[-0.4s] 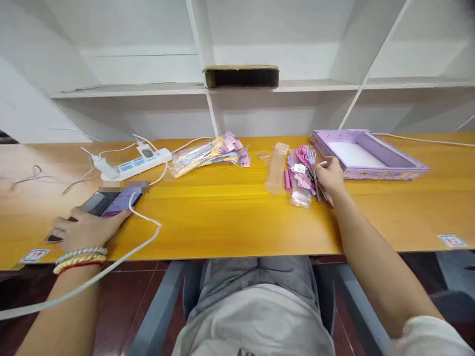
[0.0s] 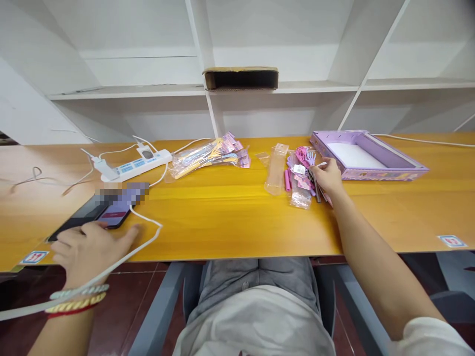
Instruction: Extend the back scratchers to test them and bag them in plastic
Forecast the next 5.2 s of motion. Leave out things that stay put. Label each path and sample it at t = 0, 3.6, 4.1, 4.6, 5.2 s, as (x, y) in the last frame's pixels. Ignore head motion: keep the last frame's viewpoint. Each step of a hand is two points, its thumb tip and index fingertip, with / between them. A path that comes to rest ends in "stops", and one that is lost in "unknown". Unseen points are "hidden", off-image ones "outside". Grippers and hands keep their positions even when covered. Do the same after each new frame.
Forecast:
purple-claw metal back scratcher: (315, 175) (315, 175) (315, 175) (314, 176) (318, 152)
left hand: (142, 226)/(99, 228) (95, 202)/(88, 214) unknown
right hand: (311, 167)/(320, 161) (311, 169)/(320, 162) (311, 169)/(316, 164) (311, 171)/(315, 168) (312, 155)/(311, 161)

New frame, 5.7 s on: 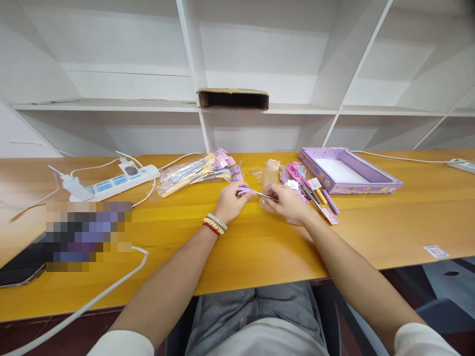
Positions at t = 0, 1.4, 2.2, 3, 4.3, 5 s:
purple-claw metal back scratcher: (257, 193) (277, 180) (258, 184) (293, 177) (295, 178) (341, 169)
pink handle grip: hidden (281, 190) (255, 185) (254, 193) (253, 188) (250, 186)
left hand: (252, 190)/(248, 186) (269, 219)/(268, 208) (263, 192)/(265, 198) (256, 193)/(254, 191) (254, 193)/(254, 187) (250, 193)/(250, 186)
right hand: (268, 200)/(265, 196) (280, 192)/(286, 196) (260, 199)/(265, 205) (290, 170)/(291, 181) (291, 169)/(286, 179) (327, 161)/(320, 170)

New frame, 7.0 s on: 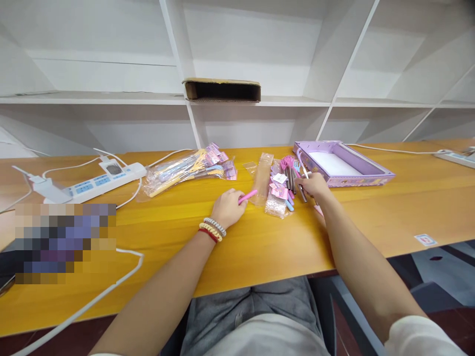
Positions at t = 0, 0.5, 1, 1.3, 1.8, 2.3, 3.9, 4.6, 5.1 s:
purple-claw metal back scratcher: (305, 172) (307, 175) (319, 169) (311, 180) (306, 181) (314, 171) (306, 179) (316, 176) (339, 169)
pink handle grip: (248, 196) (246, 197) (260, 189) (272, 188) (261, 184) (252, 181) hidden (163, 222) (138, 222)
purple back scratcher with handle: hidden hidden hidden hidden hidden hidden (297, 185) (299, 183) (309, 180)
long clear plastic bag: (262, 178) (262, 178) (262, 178) (262, 178) (258, 170) (252, 169) (251, 173) stops
plastic bag with pink label: (278, 196) (278, 196) (278, 196) (280, 188) (272, 184) (266, 183) (255, 184) stops
left hand: (246, 200)/(245, 201) (245, 201)/(244, 201) (259, 197)/(263, 197) (287, 204)/(281, 196) (274, 196)/(269, 187) (265, 193)/(260, 186) (243, 194)/(241, 188) (222, 184)/(217, 176) (172, 227)/(167, 223)
right hand: (295, 181)/(300, 185) (298, 185)/(305, 186) (312, 182)/(314, 184) (302, 174)/(299, 181) (297, 188)/(302, 191) (308, 177)/(307, 185) (302, 188)/(310, 190) (308, 187)/(316, 190) unknown

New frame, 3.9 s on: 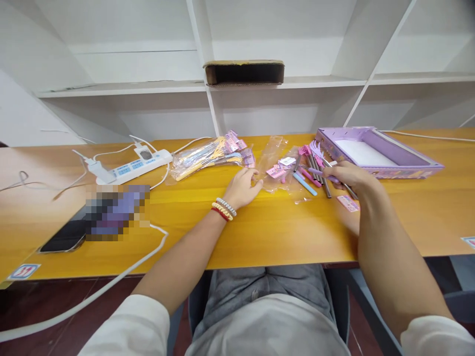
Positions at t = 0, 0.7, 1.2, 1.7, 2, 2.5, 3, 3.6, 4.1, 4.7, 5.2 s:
purple-claw metal back scratcher: (330, 167) (341, 164) (371, 157) (416, 147) (366, 151) (316, 163) (311, 164) (303, 168) (353, 145) (303, 175) (313, 163)
pink handle grip: hidden (189, 202) (168, 200) (250, 179) (284, 174) (286, 184) stops
purple back scratcher with handle: (321, 173) (322, 172) (334, 168) (349, 163) (316, 148) (272, 162) (252, 164) stops
purple handle grip: hidden hidden hidden hidden hidden hidden hidden hidden (317, 152) (273, 164) (272, 175)
left hand: (262, 181)/(260, 175) (242, 169)/(237, 162) (195, 207)/(191, 203) (242, 192)/(246, 189) (278, 184)/(283, 184) (277, 161)/(280, 171) (252, 173)/(250, 178) (256, 174)/(252, 174) (272, 167)/(271, 172) (279, 166)/(277, 174) (275, 182)/(280, 174)

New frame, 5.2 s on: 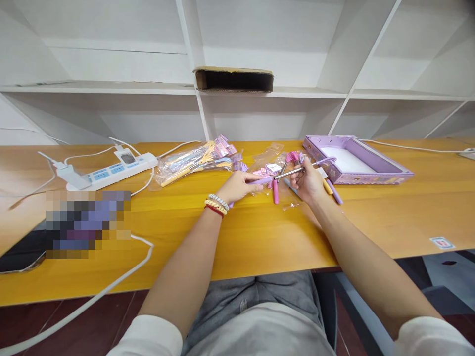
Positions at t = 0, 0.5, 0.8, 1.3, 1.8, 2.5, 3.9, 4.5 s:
purple handle grip: (261, 181) (261, 182) (263, 183) (263, 182) (261, 181) (259, 178) (261, 177) (277, 184)
left hand: (264, 189)/(270, 180) (267, 187)/(269, 184) (270, 184)/(270, 187) (270, 183)/(269, 185) (268, 183)/(268, 180) (261, 183)/(263, 175) (264, 180)/(265, 179) (275, 188)/(281, 188)
right hand: (306, 155)/(297, 168) (302, 155)/(294, 168) (299, 158)/(294, 169) (298, 159)/(294, 170) (296, 161)/(292, 171) (301, 158)/(296, 166) (300, 159)/(291, 169) (313, 156)/(313, 160)

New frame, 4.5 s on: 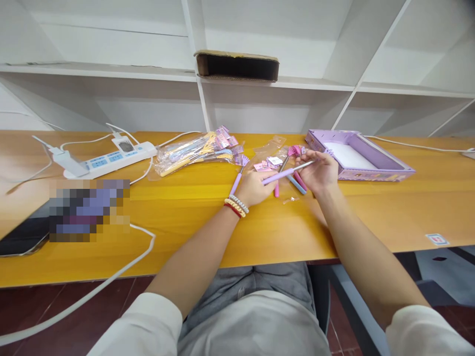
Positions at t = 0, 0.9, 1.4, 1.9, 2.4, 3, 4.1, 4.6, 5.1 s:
purple-claw metal back scratcher: (304, 165) (310, 174) (312, 172) (307, 171) (311, 174) (308, 177) (305, 175) (311, 174) (310, 176)
purple handle grip: (278, 177) (285, 186) (289, 184) (277, 180) (285, 186) (288, 186) (284, 184) (285, 186) (289, 186)
left hand: (275, 182)/(281, 182) (287, 190)/(290, 194) (289, 188)/(293, 195) (283, 186)/(279, 193) (289, 191)/(280, 200) (290, 192)/(284, 201) (288, 191)/(277, 199) (286, 193)/(279, 201) (286, 195)/(288, 198)
right hand: (316, 150)/(315, 154) (332, 148)/(330, 163) (329, 150)/(327, 163) (316, 156)/(315, 166) (333, 149)/(327, 168) (326, 150)/(325, 170) (320, 152)/(317, 170) (332, 149)/(326, 161) (326, 151)/(325, 167)

